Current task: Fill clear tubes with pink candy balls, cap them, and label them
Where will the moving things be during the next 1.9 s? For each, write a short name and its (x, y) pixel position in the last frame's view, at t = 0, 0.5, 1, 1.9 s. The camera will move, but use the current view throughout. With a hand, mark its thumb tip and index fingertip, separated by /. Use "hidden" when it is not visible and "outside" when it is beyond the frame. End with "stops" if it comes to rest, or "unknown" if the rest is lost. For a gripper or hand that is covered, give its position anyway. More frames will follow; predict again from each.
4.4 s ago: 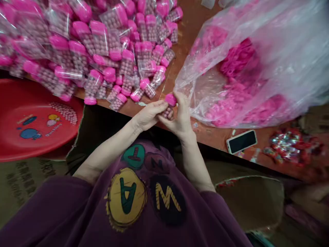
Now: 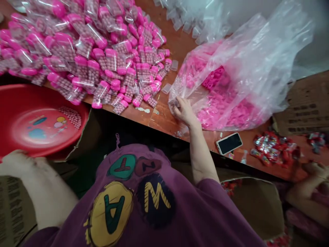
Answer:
red plastic basin: hidden hidden outside (169, 79)
clear plastic tube: hidden (172, 105) (191, 82) (157, 113)
right hand: (175, 107)/(174, 97) (179, 110)/(172, 101) (178, 89)/(181, 73) (158, 117)/(155, 108)

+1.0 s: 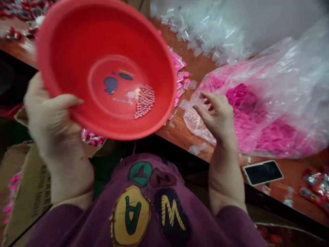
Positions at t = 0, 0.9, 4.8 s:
red plastic basin: (107, 70) (183, 100) outside
clear plastic tube: (204, 103) (171, 127) hidden
left hand: (91, 95)/(73, 70) (158, 100)/(170, 77) outside
right hand: (191, 108)/(195, 95) (172, 131)/(170, 123) (228, 51)/(225, 51)

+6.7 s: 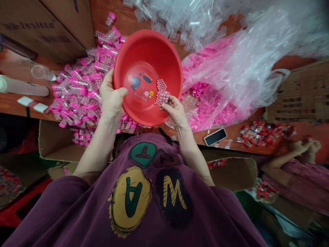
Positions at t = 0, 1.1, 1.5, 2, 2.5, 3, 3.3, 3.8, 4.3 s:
red plastic basin: (148, 78) (155, 79) (133, 66) (124, 64) (113, 62) (109, 66) (111, 69) (137, 84) (143, 86)
clear plastic tube: (163, 98) (167, 102) (194, 112) (187, 107) (188, 106) hidden hidden hidden hidden
clear plastic tube: hidden hidden hidden hidden hidden (160, 107) (160, 108) (156, 87) (149, 112)
left hand: (131, 87)/(121, 69) (137, 89)/(130, 68) (116, 80)/(105, 60) unknown
right hand: (161, 104)/(164, 96) (165, 106)/(169, 103) (187, 110)/(194, 105) (185, 105)/(188, 102) (184, 106)/(193, 101) (161, 110)/(158, 106) (159, 109)/(158, 105) (151, 89)/(151, 89) (147, 115)/(146, 111)

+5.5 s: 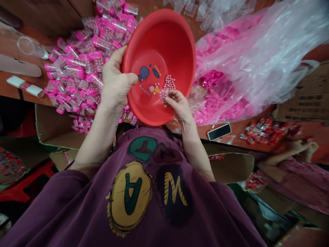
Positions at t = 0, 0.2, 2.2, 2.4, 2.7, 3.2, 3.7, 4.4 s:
red plastic basin: (159, 67) (159, 66) (95, 7) outside outside outside (139, 32) (145, 70)
clear plastic tube: hidden hidden hidden hidden hidden (192, 27) (162, 57) (158, 90)
left hand: (141, 76)/(136, 46) (144, 72)/(134, 43) (71, 35)/outside (69, 31)/outside unknown
right hand: (165, 97)/(167, 93) (168, 96)/(167, 89) (192, 58)/(188, 57) (197, 37)/(192, 37) (203, 12)/(201, 7) (195, 21)/(197, 15) (163, 61)/(157, 55) (159, 91)/(158, 93)

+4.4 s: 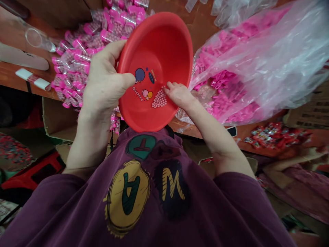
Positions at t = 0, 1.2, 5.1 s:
clear plastic tube: (164, 90) (154, 104) hidden
left hand: (133, 84)/(147, 45) (138, 77)/(138, 42) unknown
right hand: (166, 91)/(164, 92) (153, 107)/(152, 99) outside

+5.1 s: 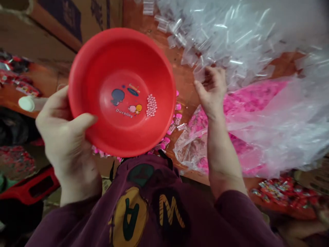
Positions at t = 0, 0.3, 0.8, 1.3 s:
red plastic basin: hidden (118, 128) (127, 143) (128, 154)
clear plastic tube: (199, 73) (157, 105) (140, 143) (151, 143)
right hand: (192, 81)/(196, 69) (151, 108)/(155, 109) (141, 149)/(137, 143) (145, 148)/(148, 136)

